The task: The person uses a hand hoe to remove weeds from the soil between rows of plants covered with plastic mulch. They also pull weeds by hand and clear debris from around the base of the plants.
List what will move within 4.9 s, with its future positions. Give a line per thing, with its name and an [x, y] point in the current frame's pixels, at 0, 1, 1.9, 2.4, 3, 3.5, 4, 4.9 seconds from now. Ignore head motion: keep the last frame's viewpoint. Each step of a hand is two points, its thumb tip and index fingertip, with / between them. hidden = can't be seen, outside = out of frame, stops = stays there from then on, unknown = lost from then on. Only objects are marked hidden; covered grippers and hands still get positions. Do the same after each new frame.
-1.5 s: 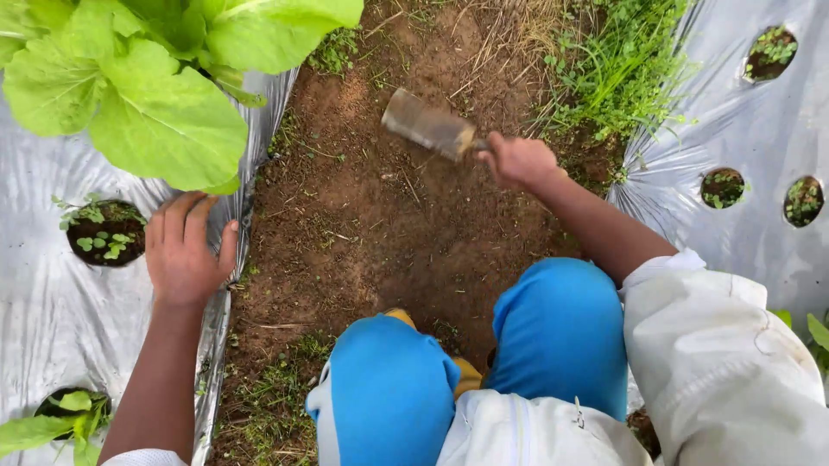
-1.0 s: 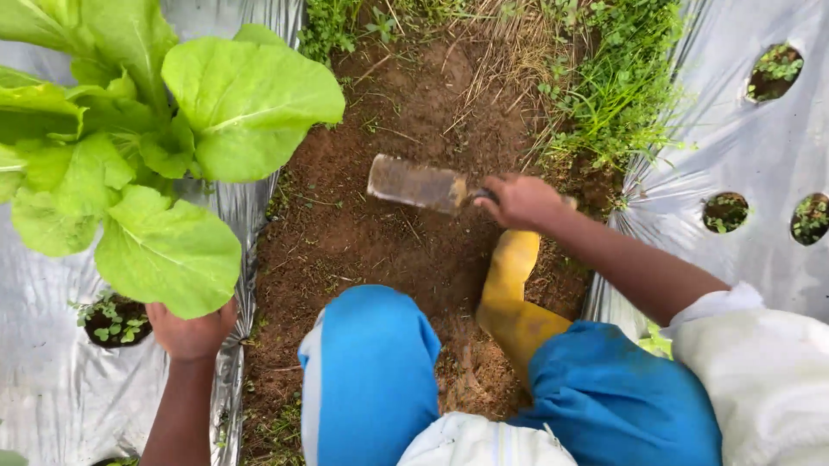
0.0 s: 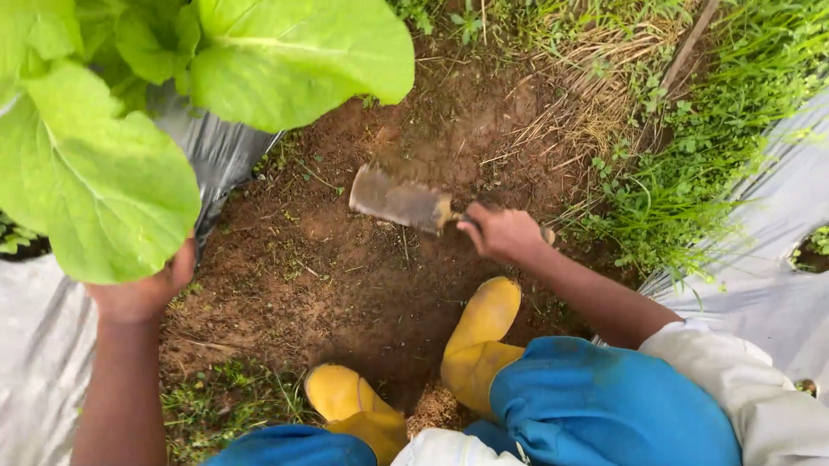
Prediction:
cleaver-like hand hoe with dark handle: [422, 208] [488, 113] [347, 204] [354, 181] [365, 187] [349, 213] [351, 202] [349, 201]
left hand: [203, 207]/[174, 189] [332, 328]/[293, 293] [315, 325]/[270, 298] [310, 328]/[263, 304] [306, 328]/[265, 303] [306, 330]/[266, 303] [310, 334]/[267, 303] [311, 336]/[267, 303]
right hand: [461, 227]/[471, 224] [508, 149]/[520, 153] [385, 232]/[398, 220] [396, 208]/[405, 196] [417, 205]/[421, 203] [379, 230]/[373, 268] [381, 217]/[378, 253] [382, 215]/[380, 252]

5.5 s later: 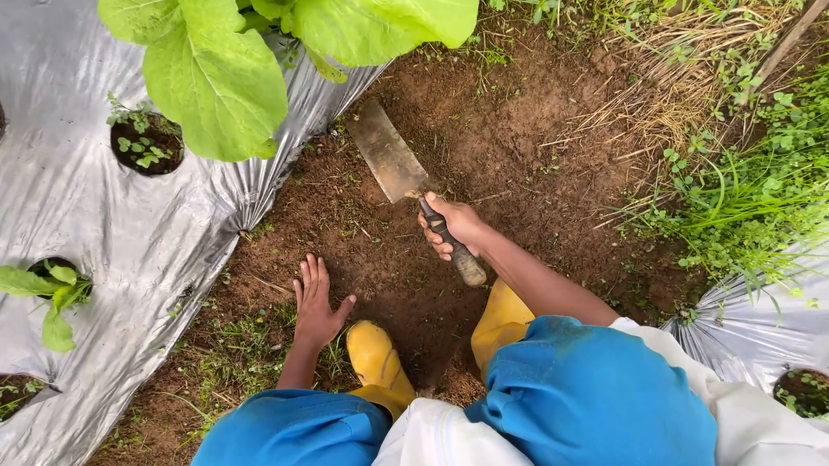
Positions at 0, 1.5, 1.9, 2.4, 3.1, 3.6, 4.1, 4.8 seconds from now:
cleaver-like hand hoe with dark handle: [402, 173] [469, 145] [481, 116] [532, 67] [544, 142] [557, 125] [523, 161] [543, 154]
left hand: [355, 296]/[322, 257] [376, 275]/[365, 234] [359, 283]/[355, 252] [368, 222]/[362, 192] [363, 219]/[373, 196] [351, 238]/[366, 226] [344, 202]/[351, 190] [383, 102]/[366, 103]
right hand: [430, 191]/[424, 225] [496, 196]/[499, 187] [518, 142]/[523, 142] [545, 105]/[554, 109] [558, 179]/[563, 187] [564, 168]/[573, 168] [543, 199]/[553, 195] [551, 201]/[540, 205]

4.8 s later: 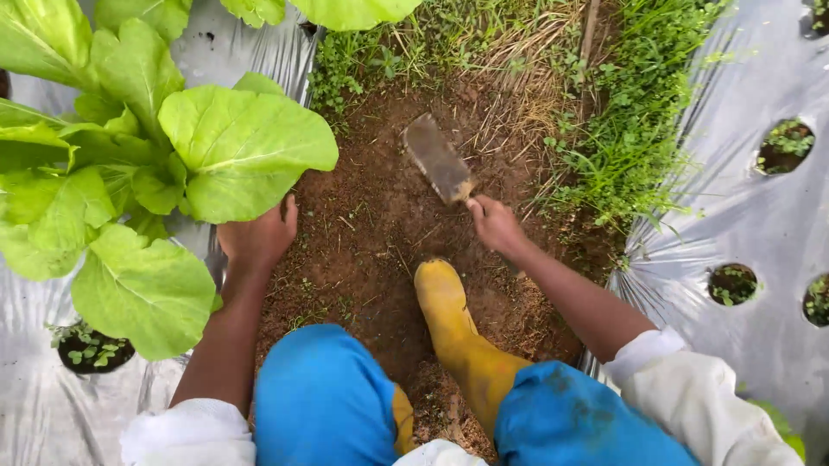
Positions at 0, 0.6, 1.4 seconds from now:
cleaver-like hand hoe with dark handle: [448, 175] [425, 171] [411, 151]
left hand: [293, 197]/[279, 203] [315, 209]/[281, 197] [307, 211]/[281, 205]
right hand: [473, 211]/[467, 216] [454, 199]/[450, 207] [439, 176]/[438, 186]

